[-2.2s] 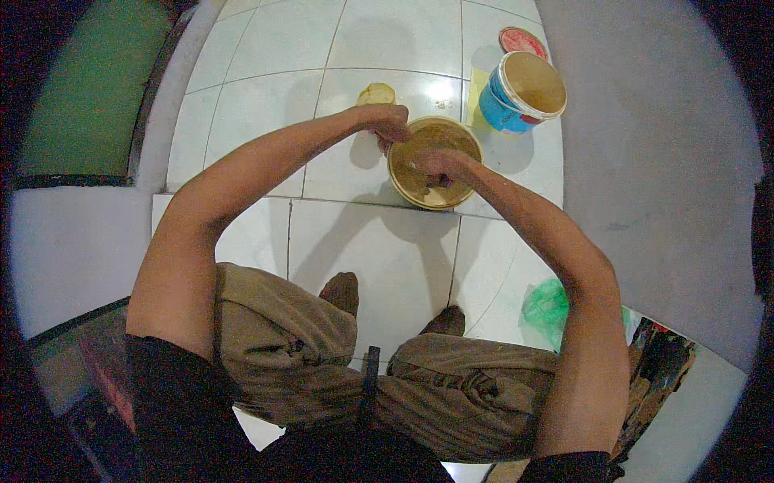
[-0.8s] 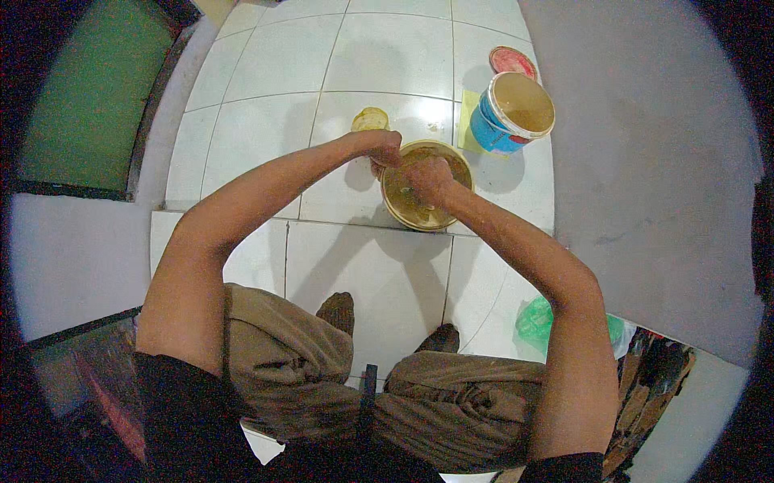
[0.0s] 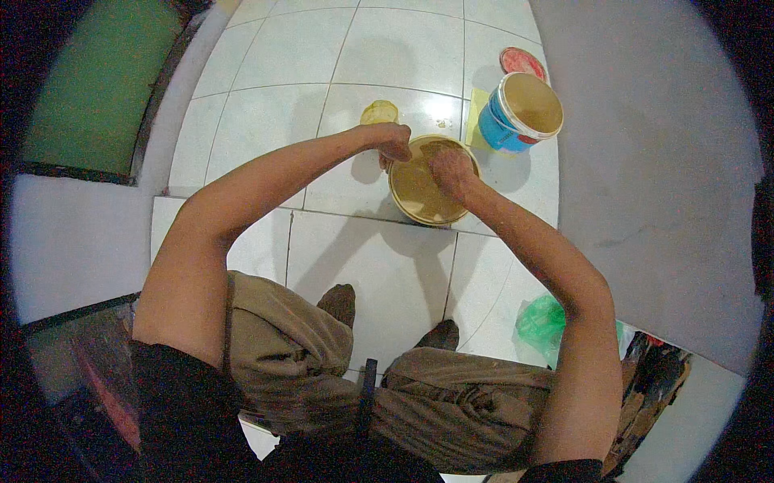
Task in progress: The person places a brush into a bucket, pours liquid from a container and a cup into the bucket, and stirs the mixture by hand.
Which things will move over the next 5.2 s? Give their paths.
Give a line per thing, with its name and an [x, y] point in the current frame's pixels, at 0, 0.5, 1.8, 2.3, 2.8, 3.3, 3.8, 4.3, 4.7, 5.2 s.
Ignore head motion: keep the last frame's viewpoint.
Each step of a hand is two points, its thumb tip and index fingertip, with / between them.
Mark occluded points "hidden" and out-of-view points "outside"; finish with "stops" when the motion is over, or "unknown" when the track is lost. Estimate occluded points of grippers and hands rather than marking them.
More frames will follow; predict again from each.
paint brush: [432, 161] [419, 165] [393, 179] [391, 199] [400, 192] [399, 182] [401, 189] [395, 204] [379, 211] [389, 178]
left hand: [402, 157]/[389, 152] [399, 166]/[388, 163] [373, 167]/[363, 166] [373, 172]/[360, 166] [367, 176]/[356, 177] [370, 173]/[362, 174] [381, 176]/[367, 165] [379, 175]/[369, 177] [371, 177]/[361, 180] [364, 171]/[358, 167]
right hand: [437, 166]/[438, 166] [428, 172]/[432, 174] [402, 190]/[407, 191] [391, 204]/[395, 199] [400, 191]/[410, 193] [400, 180]/[405, 181] [405, 195]/[413, 196] [403, 207]/[406, 207] [392, 209]/[394, 208] [405, 183]/[403, 177]

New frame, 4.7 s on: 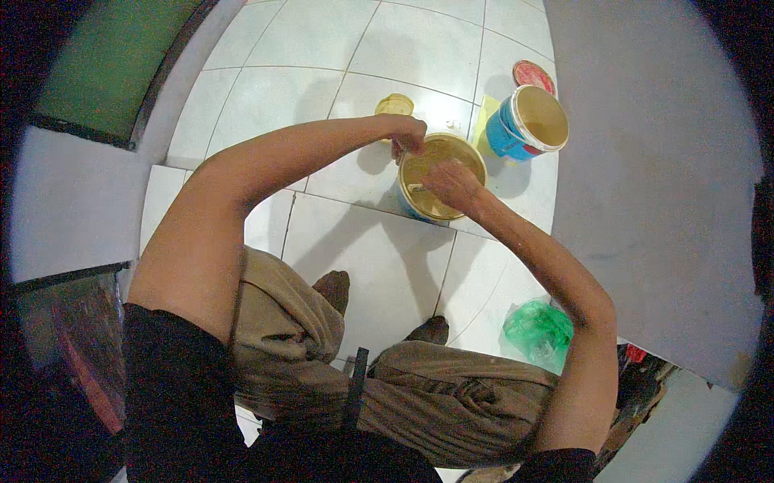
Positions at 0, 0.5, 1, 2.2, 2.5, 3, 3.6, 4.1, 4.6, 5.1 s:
paint brush: [420, 186] [426, 158] [451, 169] [448, 170] [444, 185] [446, 174] [449, 170] [456, 170] [453, 166] [456, 174]
left hand: [414, 153]/[403, 155] [406, 148]/[400, 143] [428, 151]/[411, 147] [428, 150]/[412, 145] [426, 147]/[413, 141] [438, 152]/[421, 143] [433, 154]/[421, 145] [439, 152]/[426, 144] [436, 156]/[422, 149] [434, 156]/[420, 146]
right hand: [434, 186]/[434, 185] [441, 166]/[440, 160] [460, 172]/[459, 174] [461, 182]/[462, 179] [453, 189]/[452, 184] [455, 178]/[458, 173] stops

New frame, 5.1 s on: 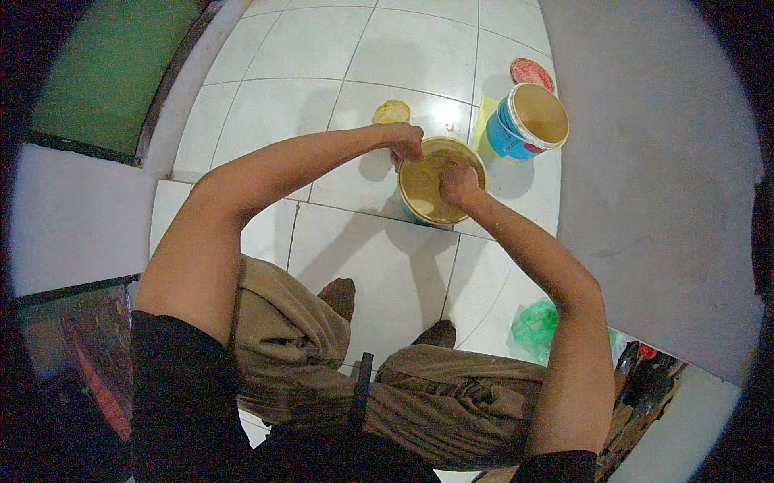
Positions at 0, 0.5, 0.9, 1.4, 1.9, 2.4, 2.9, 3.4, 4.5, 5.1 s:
paint brush: [441, 180] [439, 202] [429, 192] stops
right hand: [445, 184]/[448, 182] [443, 206]/[444, 201] [429, 201]/[434, 204] [441, 200]/[443, 195] [432, 196]/[429, 175] [439, 201]/[437, 185] [441, 201]/[440, 192] [443, 202]/[435, 183] [448, 201]/[454, 196] [443, 200]/[447, 189]

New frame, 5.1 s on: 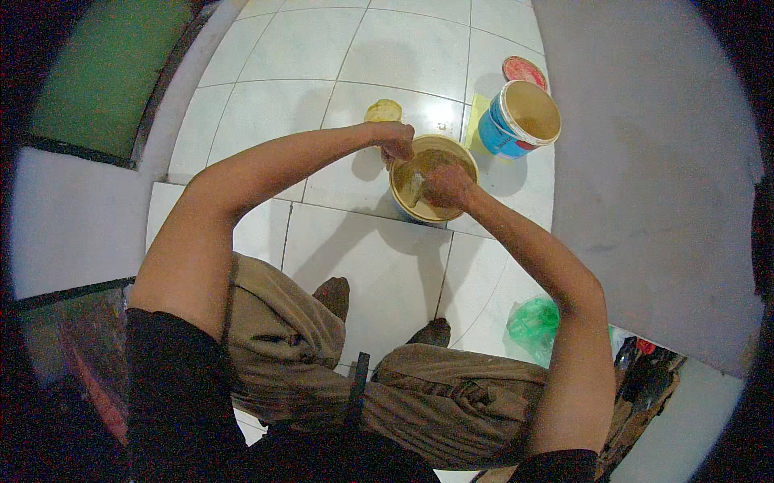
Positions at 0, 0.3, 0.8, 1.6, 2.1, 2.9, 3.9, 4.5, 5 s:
paint brush: [418, 182] [414, 177] [416, 185] [413, 185] [415, 168] [409, 154] [418, 174] [425, 181] [419, 179]
left hand: [405, 161]/[394, 148] [398, 157]/[383, 151] [394, 159]/[381, 155] [391, 162]/[377, 157] [393, 162]/[376, 159] [393, 161]/[380, 159] stops
right hand: [429, 191]/[432, 180] [425, 180]/[428, 178] [422, 183]/[425, 180] [426, 190]/[429, 187] [422, 176]/[426, 161] [421, 157]/[421, 155] [421, 177]/[430, 181] [422, 184]/[434, 188] [420, 188]/[431, 189]

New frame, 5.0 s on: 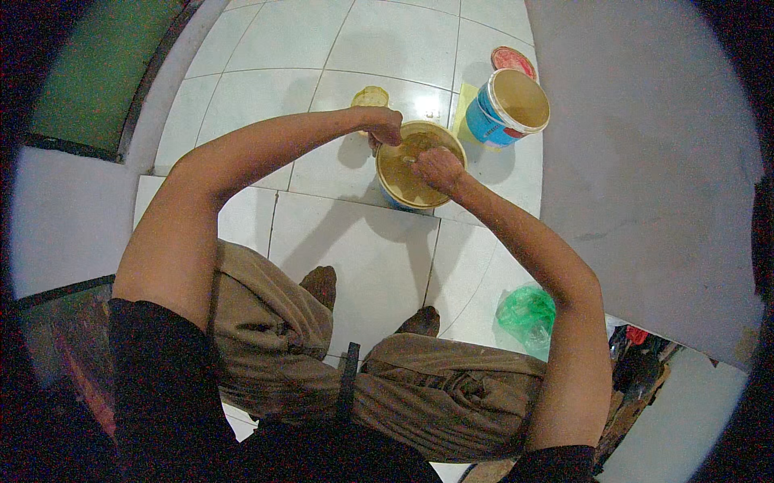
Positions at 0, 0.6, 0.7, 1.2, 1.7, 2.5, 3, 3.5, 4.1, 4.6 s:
paint brush: [414, 162] [409, 160] [414, 163] [413, 162] [416, 175] [437, 140] [440, 140] [440, 144] [449, 137] [452, 154]
right hand: [415, 170]/[426, 172] [411, 167]/[427, 171] [412, 167]/[428, 171] [416, 168]/[422, 170] [429, 164]/[429, 161] [467, 129]/[467, 118] [473, 127]/[473, 118] [467, 129]/[473, 117] [474, 127]/[476, 114] [470, 142]/[481, 129]

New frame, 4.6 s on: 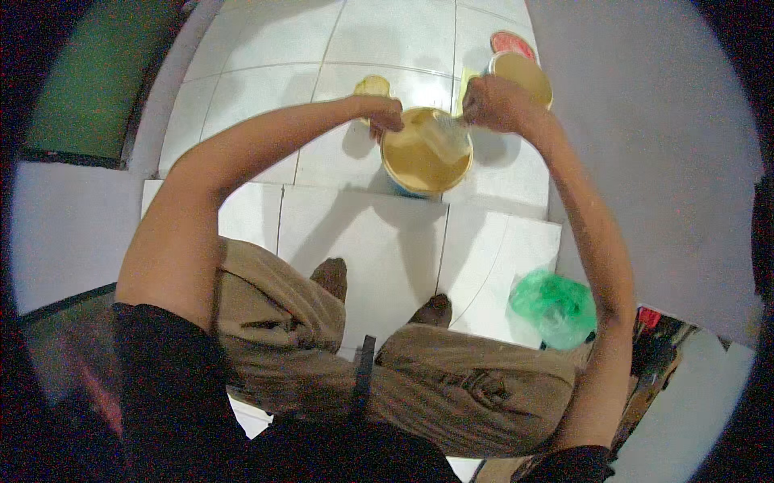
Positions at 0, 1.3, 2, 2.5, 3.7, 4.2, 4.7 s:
paint brush: [450, 132] [452, 163] [455, 162] [451, 157] [425, 150] [448, 131] [491, 108]
left hand: [394, 128]/[382, 132] [405, 133]/[400, 138] [406, 131]/[400, 137] [404, 128]/[401, 135] [404, 123]/[405, 120] [412, 123]/[411, 120] [422, 126]/[412, 110]
right hand: [468, 118]/[480, 104] [461, 148]/[467, 134] [461, 148]/[465, 133] [458, 146]/[463, 129] [431, 170]/[434, 171] [442, 159]/[444, 161] [509, 131]/[502, 120]

